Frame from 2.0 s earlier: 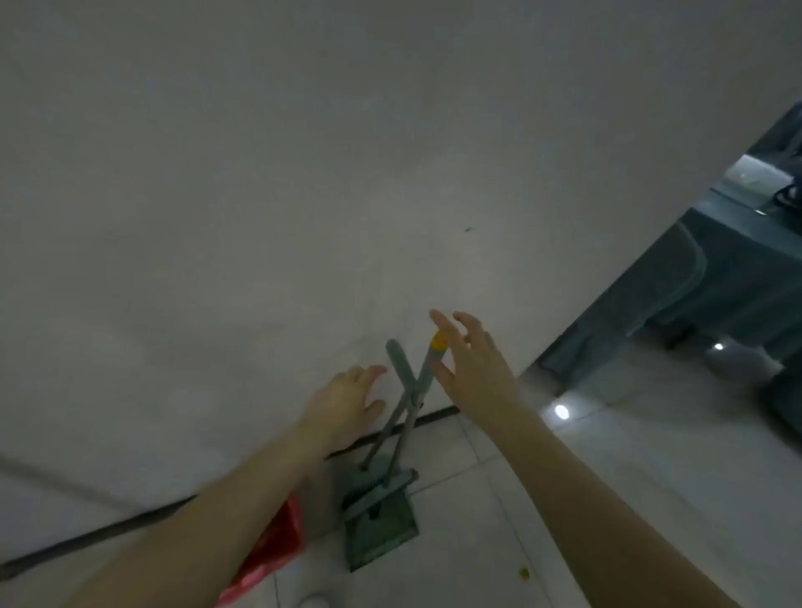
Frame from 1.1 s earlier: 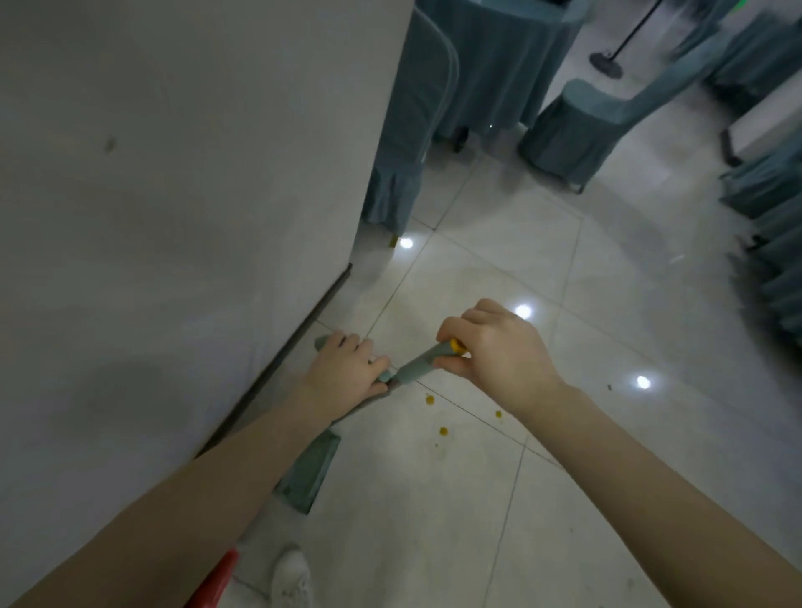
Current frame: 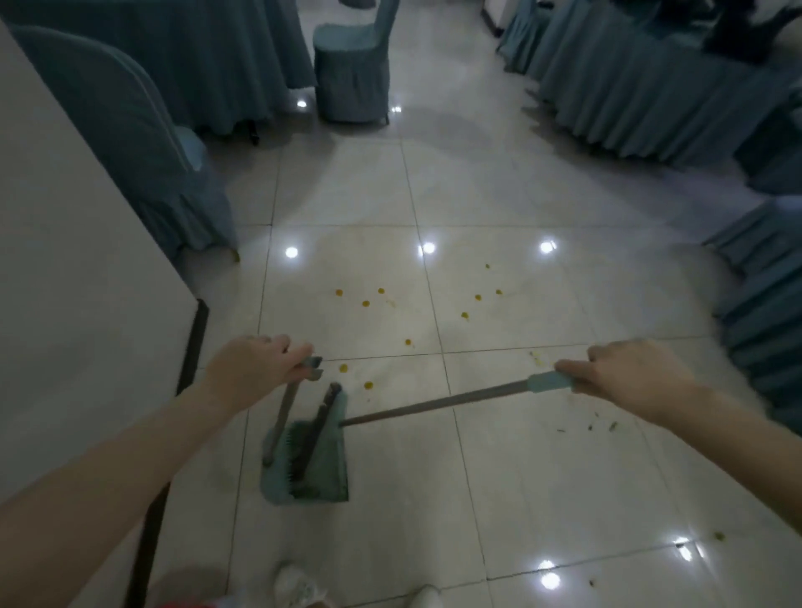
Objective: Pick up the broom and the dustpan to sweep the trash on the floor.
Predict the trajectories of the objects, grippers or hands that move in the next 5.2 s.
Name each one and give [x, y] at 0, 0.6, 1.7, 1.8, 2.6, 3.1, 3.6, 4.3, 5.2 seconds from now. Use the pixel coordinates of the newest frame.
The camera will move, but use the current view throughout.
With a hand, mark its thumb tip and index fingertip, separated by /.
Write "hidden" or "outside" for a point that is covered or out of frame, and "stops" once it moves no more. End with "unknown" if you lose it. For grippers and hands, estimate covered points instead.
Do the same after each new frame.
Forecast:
green broom: [420, 407] [652, 386] [615, 336] [614, 343] [684, 433] [738, 452] [712, 380] [774, 524] [674, 430]
green long-handled dustpan: [301, 458] [513, 432] [603, 346] [600, 347] [649, 383] [684, 404] [689, 393] [715, 415] [636, 389]
yellow trash scraps: hidden [588, 401] [588, 401] [588, 401] [588, 401] [679, 437] [674, 486] stops
left hand: [308, 369]/[295, 352] [520, 348]/[516, 321] [607, 311]/[579, 308] [603, 314]/[575, 310] [645, 336]/[625, 324] [701, 341]/[663, 333] [688, 344]/[661, 332] [732, 353]/[695, 338] [643, 333]/[648, 318]
right hand: [565, 384]/[550, 360] outside [720, 364]/[712, 363] [712, 367]/[703, 369] outside outside outside/[793, 428] outside [776, 484]/[778, 499]

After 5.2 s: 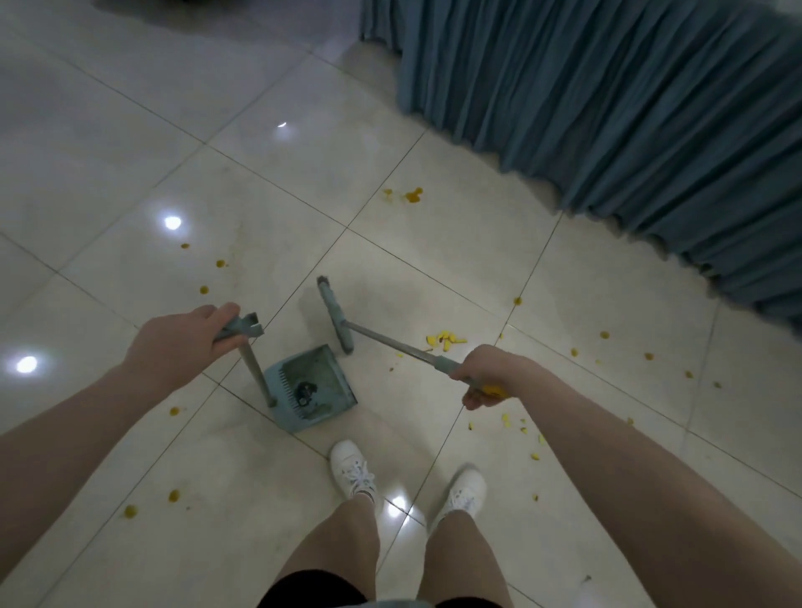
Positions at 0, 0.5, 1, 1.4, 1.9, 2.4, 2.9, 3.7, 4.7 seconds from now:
green broom: [391, 342] [458, 389] [636, 456] [634, 453] [655, 515] [728, 529] [616, 358] [685, 513] [769, 419]
green long-handled dustpan: [302, 385] [327, 435] [446, 466] [503, 467] [494, 479] [529, 450] [530, 363] [568, 347] [685, 403]
yellow trash scraps: [442, 340] [442, 340] [580, 415] [640, 435] [640, 435] [692, 466] [653, 406] [684, 445] [718, 486]
left hand: [239, 339]/[227, 318] [262, 376]/[249, 354] [385, 399]/[380, 380] [453, 388]/[438, 367] [469, 388]/[462, 367] [493, 359]/[498, 336] [519, 298]/[508, 278] [573, 304]/[565, 283] [691, 345]/[658, 321]
right hand: [456, 375]/[468, 380] [561, 421]/[538, 418] [736, 510]/[743, 533] [731, 509]/[715, 502] [778, 585]/[762, 585] outside [671, 421]/[661, 423] outside [769, 472]/[747, 481]

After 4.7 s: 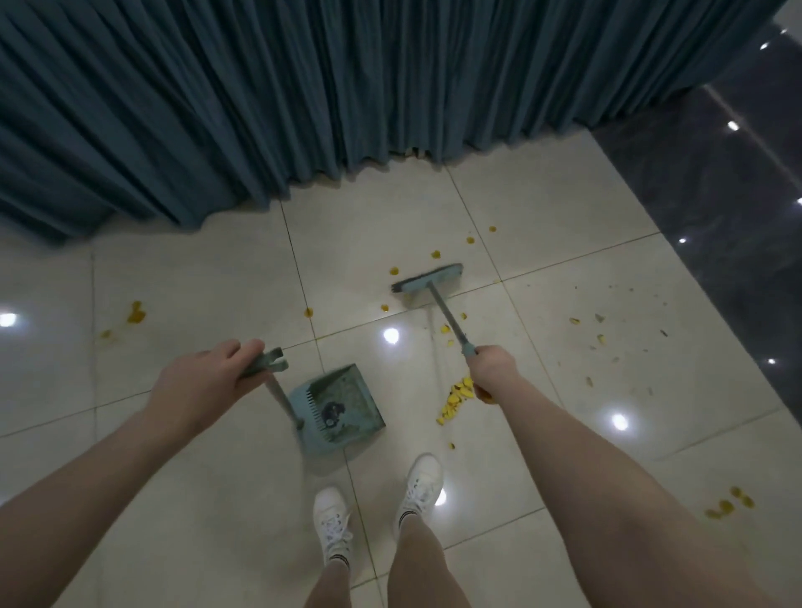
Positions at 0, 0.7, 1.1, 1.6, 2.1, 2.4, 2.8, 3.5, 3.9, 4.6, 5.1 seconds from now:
green broom: [445, 307] [567, 485] [537, 495] [507, 490] [620, 481] [648, 503] outside [675, 465] [773, 476] [739, 412] outside
green long-handled dustpan: [331, 407] [369, 409] [358, 432] [351, 444] [425, 435] [460, 445] [474, 454] [539, 430] [578, 392] [595, 324] [640, 305]
yellow trash scraps: [456, 397] [470, 427] [506, 451] [506, 451] [577, 475] [615, 449] [620, 464] [703, 400] [557, 340] stops
left hand: [269, 372]/[253, 356] [329, 355]/[322, 340] [318, 366]/[310, 350] [317, 373]/[323, 354] [387, 367]/[387, 349] [421, 370]/[420, 352] [471, 380]/[462, 358] [523, 348]/[511, 332] [572, 319]/[555, 307] [568, 285]/[548, 270] [588, 284]/[581, 268]
right hand: [474, 352]/[472, 369] [643, 586]/[639, 604] [630, 607]/[627, 605] [650, 554]/[622, 538] outside/[753, 543] outside/[752, 604] outside [723, 569]/[705, 569] outside outside outside

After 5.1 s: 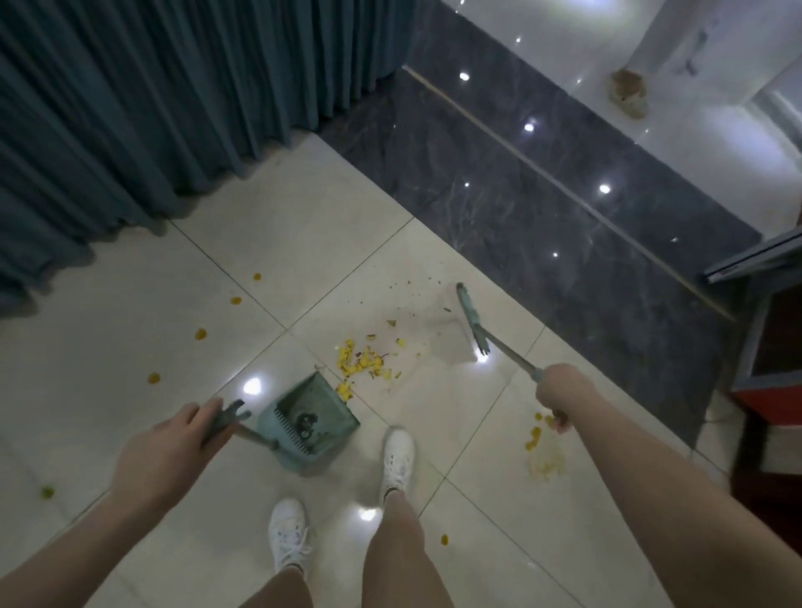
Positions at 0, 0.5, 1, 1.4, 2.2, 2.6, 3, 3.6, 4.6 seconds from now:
green broom: [499, 343] [521, 252] [506, 259] [503, 324] [578, 411] [539, 434] [476, 445] [503, 442] [427, 442]
green long-handled dustpan: [303, 422] [370, 348] [387, 336] [381, 388] [388, 545] [365, 526] [349, 528] [340, 566] [306, 606]
yellow trash scraps: [361, 364] [361, 364] [361, 364] [361, 364] [361, 364] [361, 364] [420, 424] [401, 439] [344, 437]
left hand: [231, 436]/[214, 423] [293, 345]/[262, 342] [324, 333]/[293, 330] [315, 380]/[295, 368] [292, 523]/[263, 514] [284, 520]/[254, 506] [280, 526]/[258, 513] [259, 559]/[233, 547] [215, 607]/[182, 605]
right hand: [555, 386]/[555, 388] [549, 289]/[550, 291] [537, 297]/[526, 297] [547, 362]/[535, 361] [617, 442]/[620, 461] [556, 473]/[548, 473] [516, 468]/[517, 472] [549, 458]/[555, 463] [490, 468]/[493, 471]

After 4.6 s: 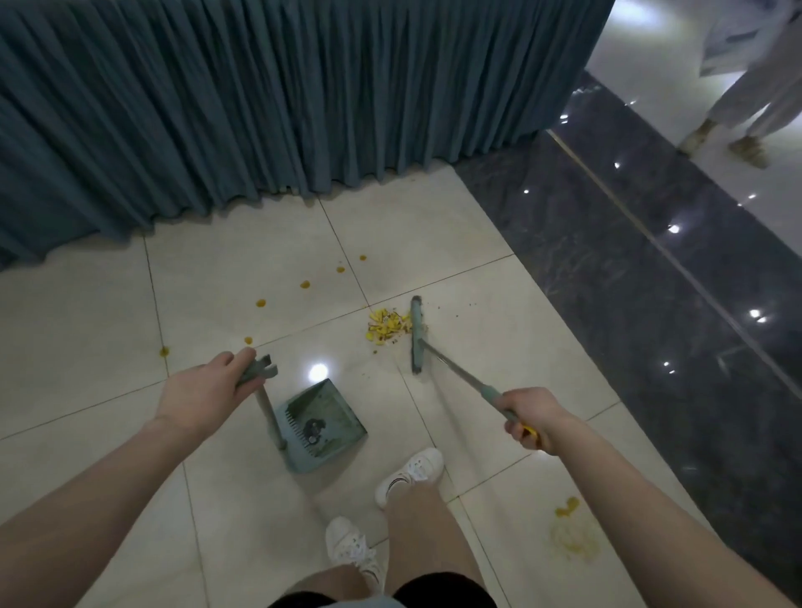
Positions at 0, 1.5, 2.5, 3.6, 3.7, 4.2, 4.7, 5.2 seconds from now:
green broom: [451, 365] [511, 248] [455, 264] [415, 273] [414, 267] [410, 294] [414, 284] [407, 286]
green long-handled dustpan: [315, 425] [366, 301] [318, 328] [296, 328] [294, 328] [297, 332] [300, 340] [298, 342]
yellow trash scraps: [388, 325] [391, 334] [391, 334] [391, 334] [391, 334] [371, 299] [377, 306] [380, 310]
left hand: [261, 382]/[244, 368] [283, 289]/[272, 274] [274, 323]/[256, 318] [254, 317]/[239, 328] [250, 320]/[235, 331] [251, 316]/[231, 320] [248, 324]/[232, 320] [245, 325]/[228, 322]
right hand: [499, 408]/[501, 412] [515, 281]/[513, 288] [503, 286]/[506, 292] [484, 289]/[482, 289] [473, 286]/[474, 289] [484, 307]/[477, 301] [501, 272]/[484, 265] [474, 300]/[468, 299]

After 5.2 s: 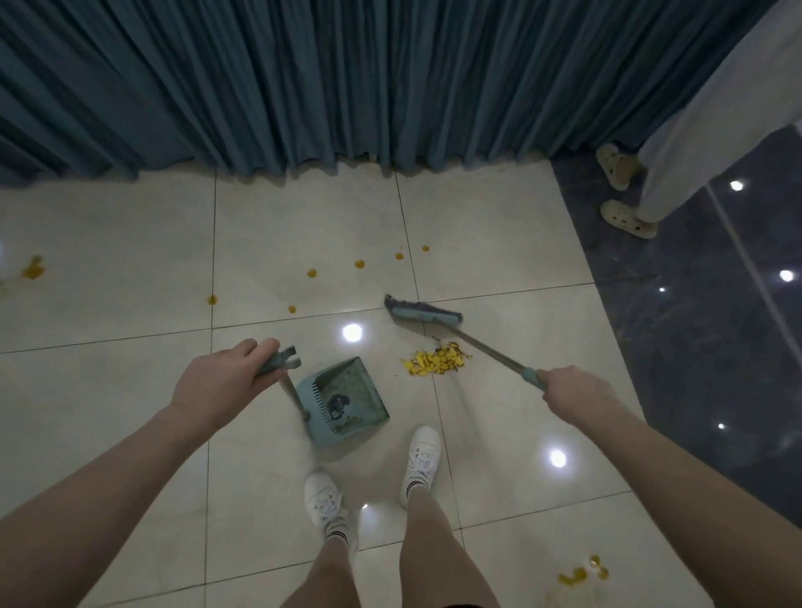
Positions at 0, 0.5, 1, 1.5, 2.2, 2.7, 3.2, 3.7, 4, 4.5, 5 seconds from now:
green broom: [474, 341] [510, 362] [535, 375] [495, 384] [494, 398] [517, 381] [483, 383] [510, 394] [529, 415] [497, 450] [417, 480]
green long-handled dustpan: [336, 400] [345, 388] [363, 388] [367, 395] [363, 406] [362, 408] [364, 406] [354, 418] [347, 425] [342, 435] [339, 450]
yellow trash scraps: [435, 360] [432, 361] [437, 359] [428, 366] [427, 371] [428, 378] [428, 378] [428, 378] [428, 378] [428, 378] [386, 401]
left hand: [281, 371]/[264, 358] [298, 369]/[283, 355] [320, 372]/[304, 361] [326, 386]/[309, 373] [323, 394]/[307, 380] [320, 394]/[303, 382] [320, 394]/[308, 377] [321, 391]/[304, 378] [317, 402]/[301, 389] [317, 413]/[304, 397] [318, 415]/[304, 402]
right hand: [551, 389]/[543, 379] [639, 410]/[630, 387] [607, 423]/[610, 437] [572, 434]/[574, 443] [578, 468]/[567, 456] [581, 442]/[582, 440] [574, 448]/[550, 429] [631, 463]/[609, 439] [594, 489]/[604, 489] [532, 534]/[532, 537] [466, 590]/[461, 575]

